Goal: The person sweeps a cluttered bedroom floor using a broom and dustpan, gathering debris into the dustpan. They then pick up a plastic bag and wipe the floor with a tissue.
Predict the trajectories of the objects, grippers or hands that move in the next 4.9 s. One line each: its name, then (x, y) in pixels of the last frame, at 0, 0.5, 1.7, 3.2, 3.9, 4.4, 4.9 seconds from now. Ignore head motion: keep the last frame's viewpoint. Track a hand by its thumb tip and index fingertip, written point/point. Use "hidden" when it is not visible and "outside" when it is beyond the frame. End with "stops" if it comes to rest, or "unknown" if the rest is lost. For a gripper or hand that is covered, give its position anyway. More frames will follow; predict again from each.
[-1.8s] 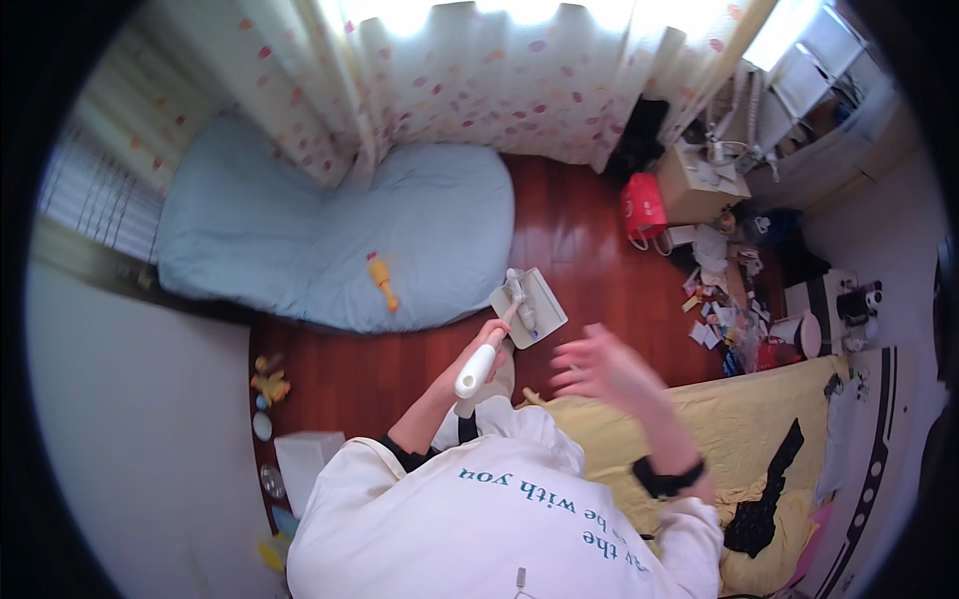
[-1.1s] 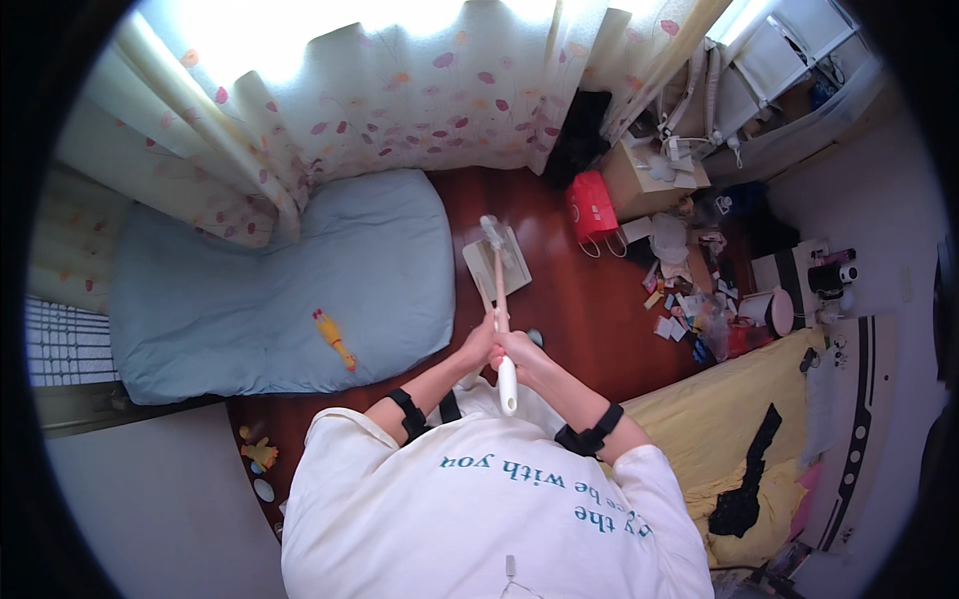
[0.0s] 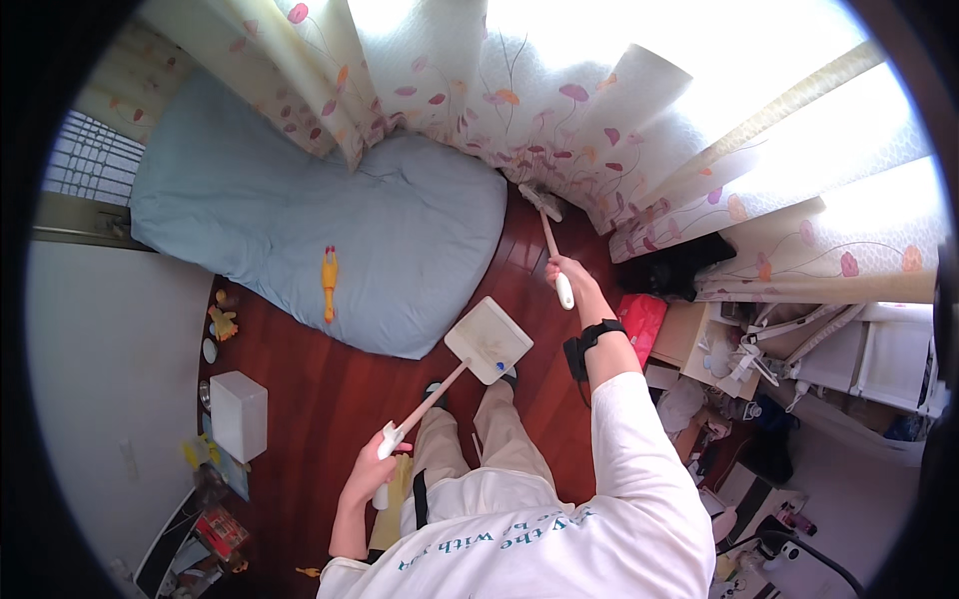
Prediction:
broom with pink handle: (551, 243) (544, 283) (586, 373) (382, 524) (398, 528) (359, 523) (422, 474)
long-handled white dustpan: (485, 343) (402, 366) (343, 420) (267, 450) (265, 444) (270, 449) (278, 451)
left hand: (393, 463)/(397, 426) (305, 494)/(305, 460) (272, 488)/(273, 475) (227, 461)/(228, 458) (224, 459)/(226, 454) (234, 459)/(236, 454) (241, 480)/(243, 471)
right hand: (550, 258)/(551, 260) (549, 338)/(556, 322) (586, 415)/(586, 403) (383, 568)/(393, 557) (400, 542)/(395, 544) (378, 559)/(373, 563) (423, 493)/(420, 494)

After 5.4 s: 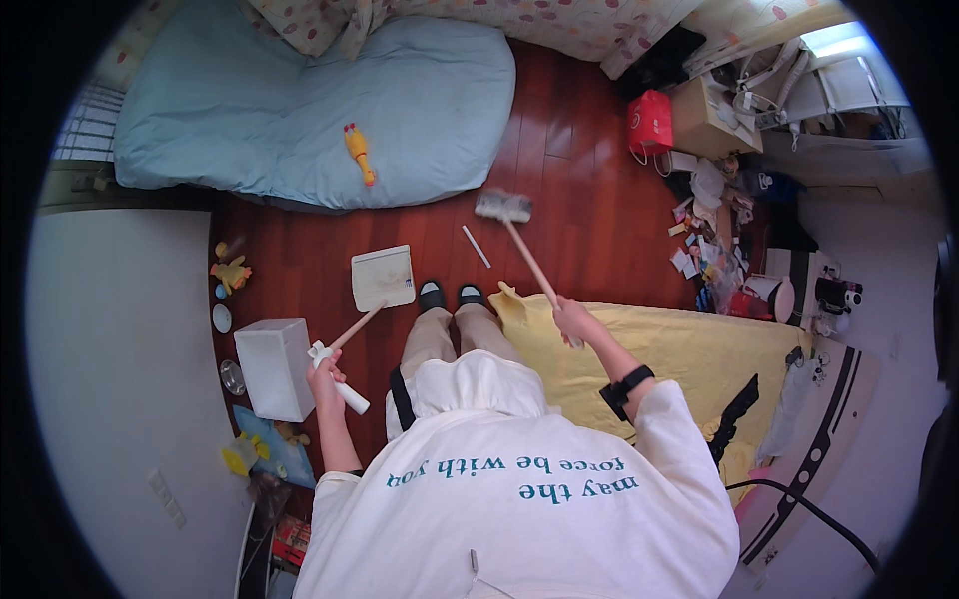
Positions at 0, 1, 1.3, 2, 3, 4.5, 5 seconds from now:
broom with pink handle: (532, 265) (542, 324) (436, 343) (431, 299) (367, 321) (437, 438) (424, 455)
long-handled white dustpan: (382, 282) (339, 314) (311, 345) (296, 355) (294, 370) (324, 419) (307, 425)
left hand: (330, 362)/(325, 347) (298, 385)/(295, 373) (285, 397)/(283, 388) (282, 417)/(280, 406) (283, 422)/(281, 412) (293, 459)/(291, 450) (277, 456)/(278, 447)
right hand: (556, 309)/(553, 308) (547, 340)/(546, 345) (444, 359)/(444, 365) (449, 330)/(449, 325) (398, 355)/(401, 349) (457, 473)/(455, 459) (427, 468)/(426, 471)

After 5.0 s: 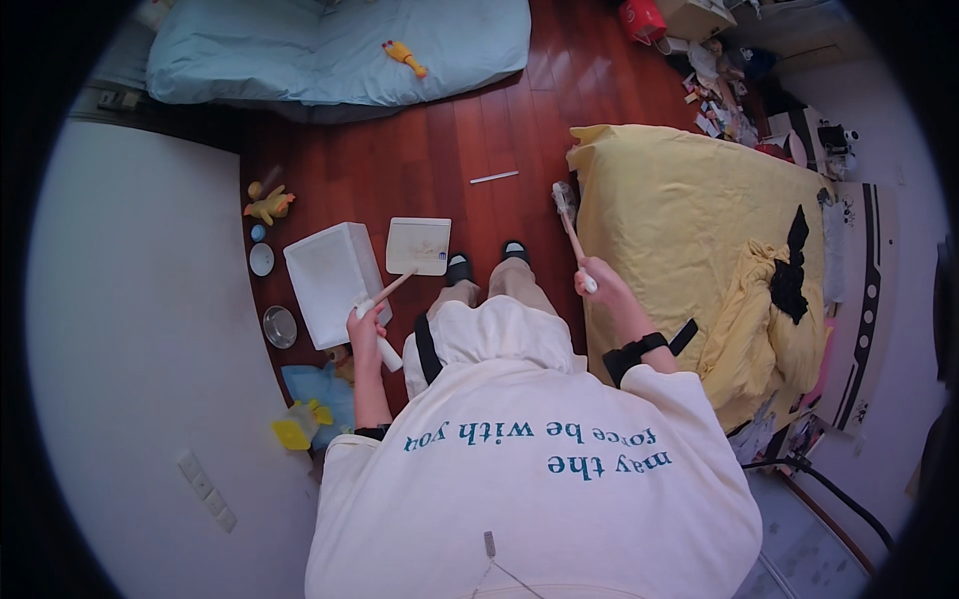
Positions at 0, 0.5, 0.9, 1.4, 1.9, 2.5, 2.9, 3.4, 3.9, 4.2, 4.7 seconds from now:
broom with pink handle: (575, 241) (579, 216) (555, 208) (559, 176) (545, 174) (528, 174) (461, 199) (523, 177) (487, 210) (450, 229) (452, 159)
long-handled white dustpan: (418, 249) (394, 248) (398, 245) (403, 242) (401, 230) (399, 207) (398, 212) (395, 218) (397, 233) (401, 239) (389, 252)
thin white straw: (493, 177) (493, 177) (493, 177) (493, 177) (493, 177) (493, 177) (493, 177) (493, 177) (493, 177) (459, 205) (405, 255)
left hand: (373, 311)/(372, 302) (366, 307)/(366, 301) (372, 308)/(368, 302) (378, 303)/(377, 295) (370, 277)/(361, 267) (357, 220)/(355, 210) (353, 224)/(349, 214) (357, 260)/(354, 246) (360, 275)/(348, 264) (357, 270)/(347, 260) (366, 309)/(361, 302)
right hand: (582, 258)/(581, 264) (618, 242)/(619, 253) (567, 226)/(567, 231) (594, 190)/(596, 200) (568, 191)/(570, 198) (550, 191)/(553, 195) (502, 207)/(506, 215) (573, 195)/(582, 206) (506, 234)/(507, 236) (493, 238)/(496, 245) (481, 178)/(482, 179)

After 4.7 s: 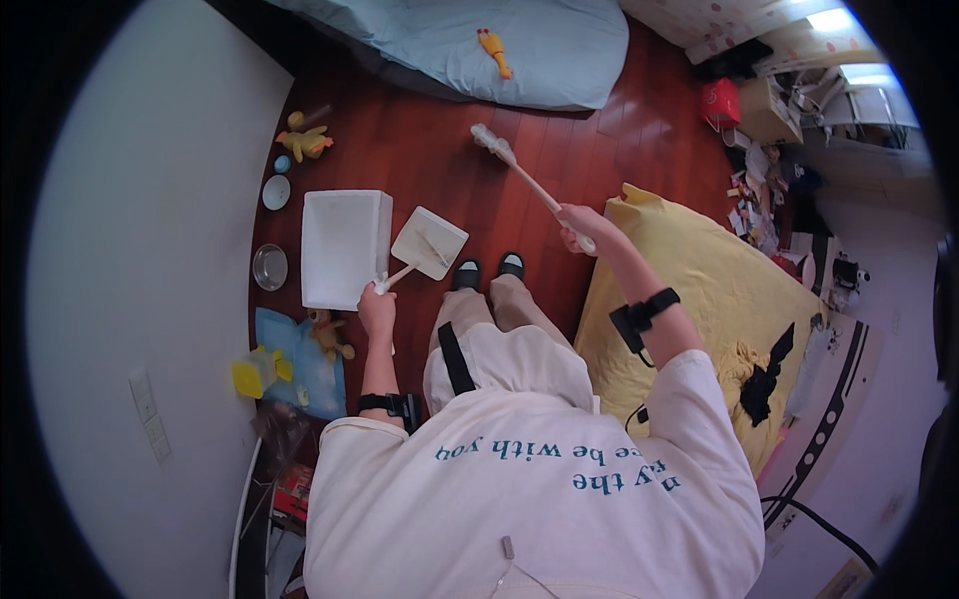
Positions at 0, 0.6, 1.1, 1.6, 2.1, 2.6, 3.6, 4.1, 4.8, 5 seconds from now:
broom with pink handle: (536, 187) (494, 253) (516, 208) (473, 270) (544, 266) (615, 193) (490, 63) (382, 28) (312, 31) (326, 32)
long-handled white dustpan: (429, 246) (421, 253) (418, 263) (419, 266) (443, 263) (461, 193) (413, 122) (358, 89) (323, 82) (325, 79)
thin white straw: (432, 249) hidden hidden hidden hidden hidden hidden (336, 54) hidden hidden
left hand: (387, 293)/(382, 284) (381, 284)/(373, 278) (382, 319)/(377, 313) (382, 316)/(371, 311) (370, 283)/(372, 279) (381, 242)/(382, 238) (406, 202)/(392, 194) (369, 156)/(355, 156) (372, 107)/(358, 121) (369, 105)/(358, 118)
right hand: (557, 217)/(556, 218) (543, 271)/(540, 275) (556, 232)/(556, 237) (509, 288)/(507, 291) (574, 304)/(562, 297) (616, 218)/(617, 222) (545, 75)/(548, 76) (426, 24)/(432, 24) (343, 15)/(343, 20) (367, 12)/(363, 19)

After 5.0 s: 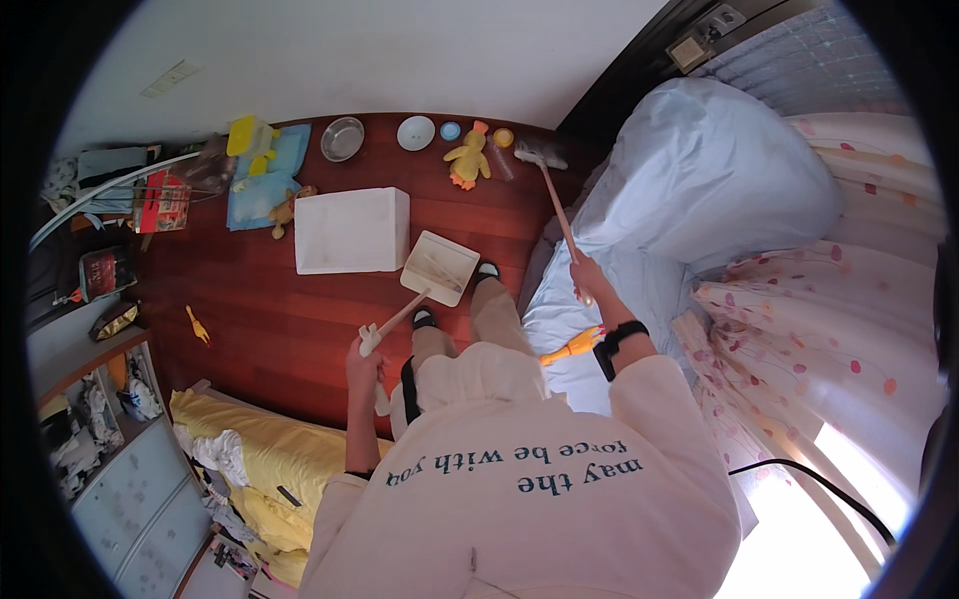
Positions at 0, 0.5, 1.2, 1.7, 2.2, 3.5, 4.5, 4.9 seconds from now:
broom with pink handle: (559, 211) (549, 277) (579, 219) (505, 305) (473, 374) (476, 299) (509, 312) (483, 355)
long-handled white dustpan: (439, 271) (436, 263) (416, 294) (389, 372) (370, 426) (389, 418) stops
left hand: (377, 357)/(375, 336) (372, 345)/(373, 325) (380, 387)/(376, 367) (367, 454)/(360, 433) (370, 474)/(362, 457) (383, 491)/(376, 475) (377, 483)/(371, 470) (378, 476)/(374, 465)
right hand: (575, 264)/(572, 254) (582, 317)/(577, 304) (586, 243)/(580, 247) (512, 333)/(509, 331) (513, 387)/(514, 395) (516, 342)/(507, 319) (523, 339)/(527, 337) (527, 372)/(524, 362)

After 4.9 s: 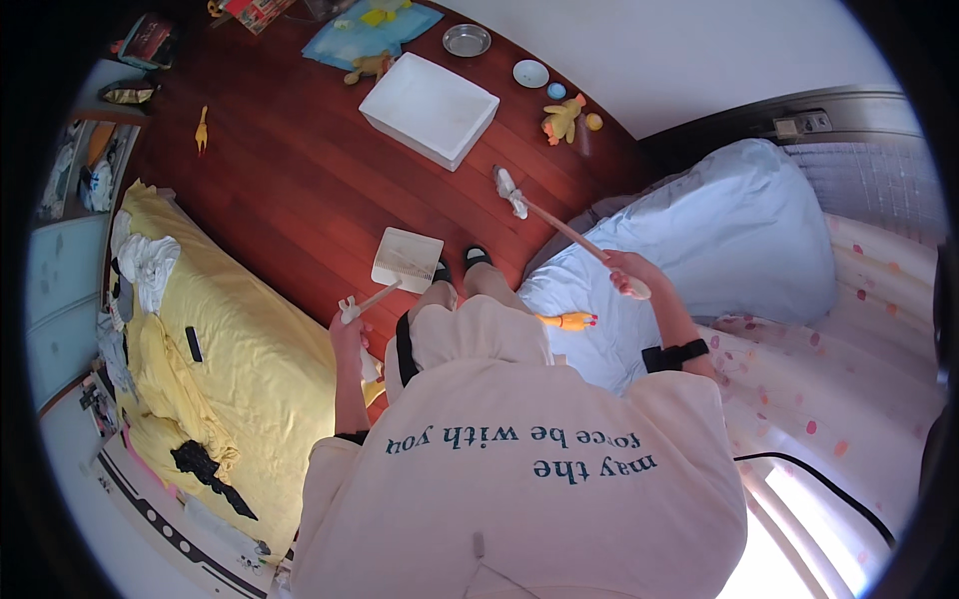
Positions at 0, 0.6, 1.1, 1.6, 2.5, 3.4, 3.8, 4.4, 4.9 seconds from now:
broom with pink handle: (566, 231) (558, 150) (534, 169) (535, 242) (560, 103) (512, 43) (530, 57) (527, 45) (531, 32)
long-handled white dustpan: (406, 262) (402, 247) (399, 266) (398, 267) (387, 247) (406, 171) (412, 166) (403, 163) (409, 169)
thin white straw: hidden (407, 249) hidden hidden hidden hidden (416, 164) hidden hidden
left hand: (358, 323)/(358, 309) (355, 342)/(351, 323) (351, 349)/(351, 332) (352, 334)/(352, 318) (340, 309)/(341, 298) (347, 288)/(345, 277) (350, 273)/(349, 261) (348, 271)/(345, 260) (354, 277)/(352, 264)
right hand: (605, 261)/(599, 257) (564, 160)/(562, 163) (542, 197)/(540, 201) (567, 281)/(560, 272) (588, 136)/(585, 130) (531, 71)/(532, 68) (559, 89)/(557, 84) (552, 71)/(547, 70) (553, 53)/(549, 54)

